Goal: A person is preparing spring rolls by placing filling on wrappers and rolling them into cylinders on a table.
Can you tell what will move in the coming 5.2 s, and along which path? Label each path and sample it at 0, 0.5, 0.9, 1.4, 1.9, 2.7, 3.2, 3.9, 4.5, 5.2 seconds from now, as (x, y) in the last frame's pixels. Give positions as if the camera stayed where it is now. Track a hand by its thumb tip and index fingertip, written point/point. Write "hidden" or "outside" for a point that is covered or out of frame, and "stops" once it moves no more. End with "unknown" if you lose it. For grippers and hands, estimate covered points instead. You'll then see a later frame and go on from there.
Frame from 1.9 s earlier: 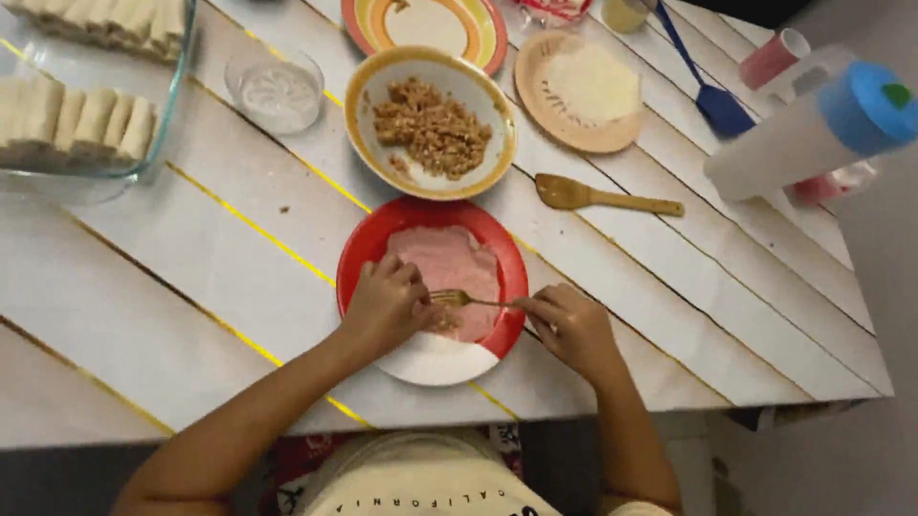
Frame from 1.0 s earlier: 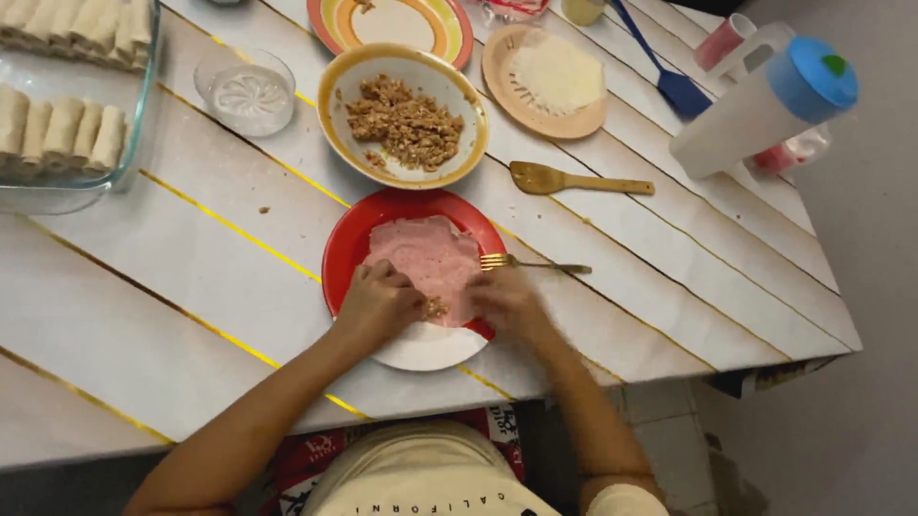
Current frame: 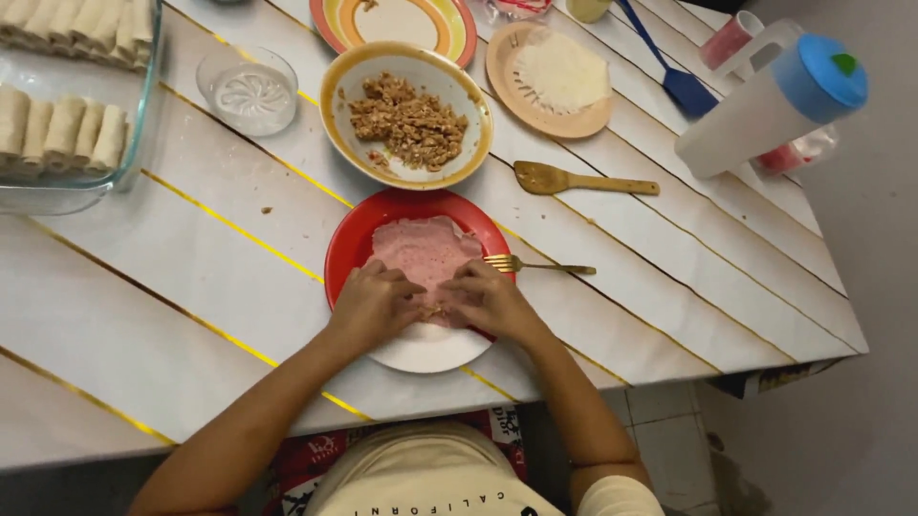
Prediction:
right hand: (445, 312)/(442, 291) (439, 323)/(437, 305) (429, 318)/(430, 311) (427, 319)/(427, 308) (445, 315)/(444, 297) (445, 302)/(448, 294) (446, 312)/(448, 305) (448, 315)/(445, 307) (448, 314)/(444, 294) (448, 310)/(441, 290)

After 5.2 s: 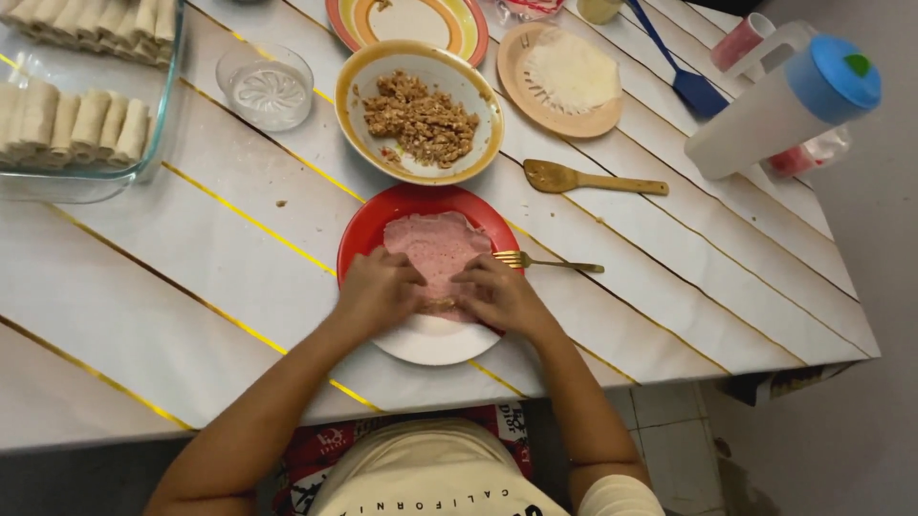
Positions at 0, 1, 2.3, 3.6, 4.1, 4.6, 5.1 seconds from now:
thin spring roll wrapper with filling: (438, 262) (435, 259) (451, 275) (451, 274) stops
left hand: (421, 302)/(418, 286) (375, 234)/(366, 213) (418, 309)/(428, 293) (423, 312)/(426, 304) (422, 296)/(437, 284) (433, 287)/(437, 262) (419, 257)/(425, 249)
right hand: (457, 300)/(451, 281) (410, 282)/(379, 273) (443, 252)/(431, 234) (425, 217)/(429, 210) (455, 196)/(445, 186) (497, 278)/(498, 270) (484, 292)/(496, 285)

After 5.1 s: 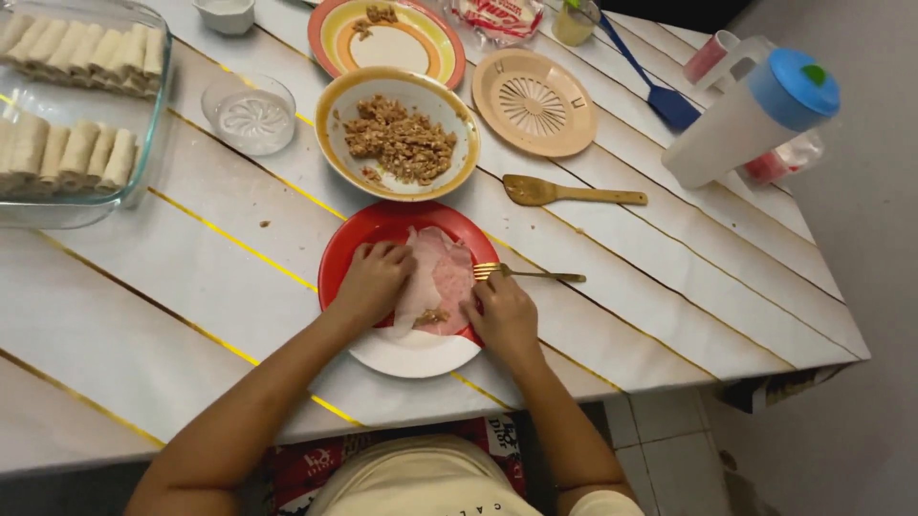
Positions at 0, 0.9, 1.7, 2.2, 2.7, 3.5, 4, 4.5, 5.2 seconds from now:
thin spring roll wrapper with filling: (435, 282) (441, 295) (438, 294) (433, 293) (420, 278) stops
left hand: (403, 274)/(409, 266) (457, 253)/(463, 252) (463, 251)/(464, 253) (438, 246)/(443, 239) (406, 287)/(422, 285) (402, 302)/(408, 296) (405, 304)/(407, 300) (409, 308)/(408, 302) (408, 309)/(406, 308)
right hand: (466, 305)/(477, 298) (473, 306)/(484, 299) (465, 303)/(474, 289) (472, 300)/(470, 282) (420, 303)/(412, 293) (426, 304)/(416, 295) (432, 271)/(428, 250) (420, 251)/(424, 219) (411, 255)/(412, 216)

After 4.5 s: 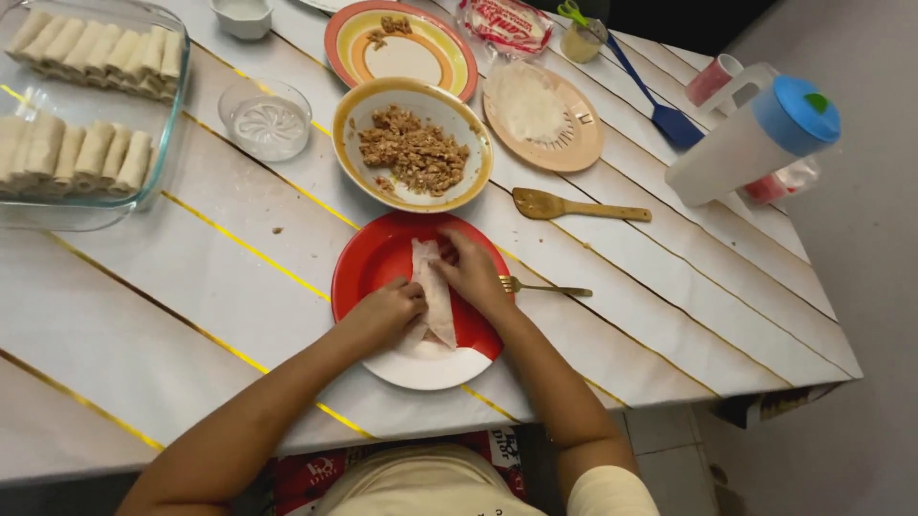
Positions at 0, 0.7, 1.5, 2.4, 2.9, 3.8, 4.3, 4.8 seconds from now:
left hand: (420, 320)/(419, 315) (420, 322)/(418, 321) (414, 315)/(417, 304) (401, 244)/(404, 241) (411, 298)/(414, 292) (419, 309)/(425, 303) (421, 354)/(422, 327) (422, 351)/(423, 323)
right hand: (432, 264)/(437, 232) (424, 268)/(426, 229) (429, 277)/(422, 265) (428, 310)/(414, 281) (431, 302)/(420, 280) (450, 340)/(447, 338) (454, 319)/(453, 315) (447, 323)/(441, 321)

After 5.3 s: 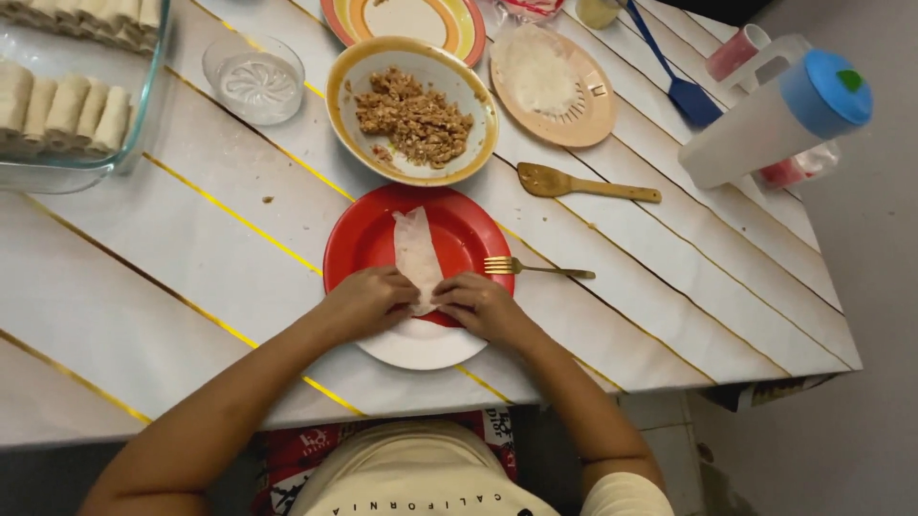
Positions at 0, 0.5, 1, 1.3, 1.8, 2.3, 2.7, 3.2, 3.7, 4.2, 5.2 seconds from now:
thin spring roll wrapper with filling: (417, 262) (418, 262) (418, 260) (416, 259) (420, 261) (421, 268) (414, 263) (414, 263) (439, 267) (444, 262) (436, 262)
left hand: (407, 313)/(414, 304) (415, 301)/(413, 298) (412, 298)/(410, 298) (413, 295)/(413, 298) (406, 297)/(414, 286) (393, 303)/(406, 307) (392, 295)/(406, 299) (397, 309)/(400, 299) (421, 293)/(434, 280) (433, 280)/(437, 269) (390, 280)/(398, 281)
right hand: (438, 307)/(434, 304) (443, 296)/(440, 275) (445, 300)/(439, 289) (438, 305)/(437, 295) (442, 308)/(439, 296) (441, 290)/(436, 279) (425, 300)/(419, 288) (429, 295)/(423, 282) (484, 270)/(475, 261) (461, 285)/(453, 278) (441, 333)/(437, 324)

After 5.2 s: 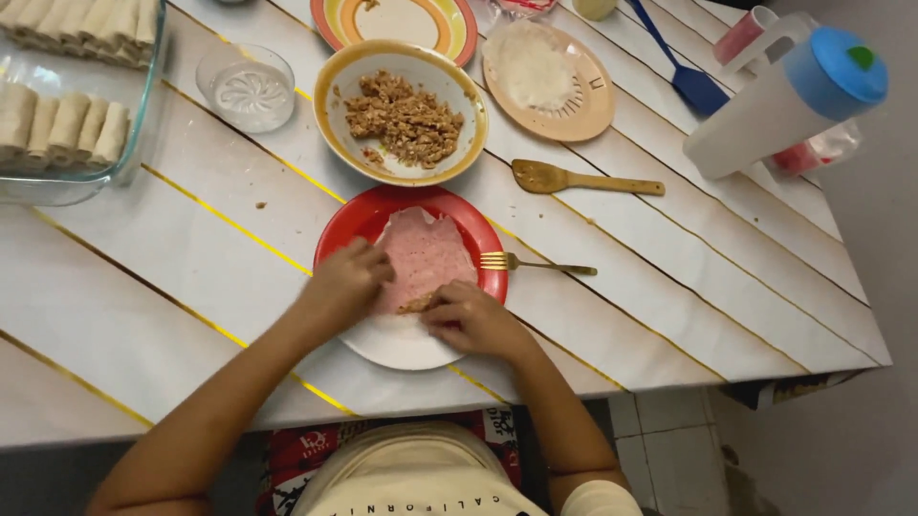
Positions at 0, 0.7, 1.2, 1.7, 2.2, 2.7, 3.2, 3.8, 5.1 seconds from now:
thin spring roll wrapper with filling: (423, 262) (413, 262) (409, 263) (405, 264) (404, 263) (405, 265) (409, 261) stops
left hand: (378, 281)/(387, 282) (399, 319)/(388, 304) (398, 323)/(389, 303) (398, 322)/(388, 302) (398, 324)/(390, 301) (399, 322)/(394, 287) (411, 291)/(405, 283) (418, 292)/(418, 282) (399, 298)/(413, 275)
right hand: (428, 333)/(424, 324) (414, 297)/(414, 291) (405, 299)/(405, 289) (406, 289)/(400, 282) (420, 282)/(415, 277) (428, 282)/(423, 265) (426, 294)/(420, 280) (436, 288)/(429, 280) (434, 293)/(423, 279)

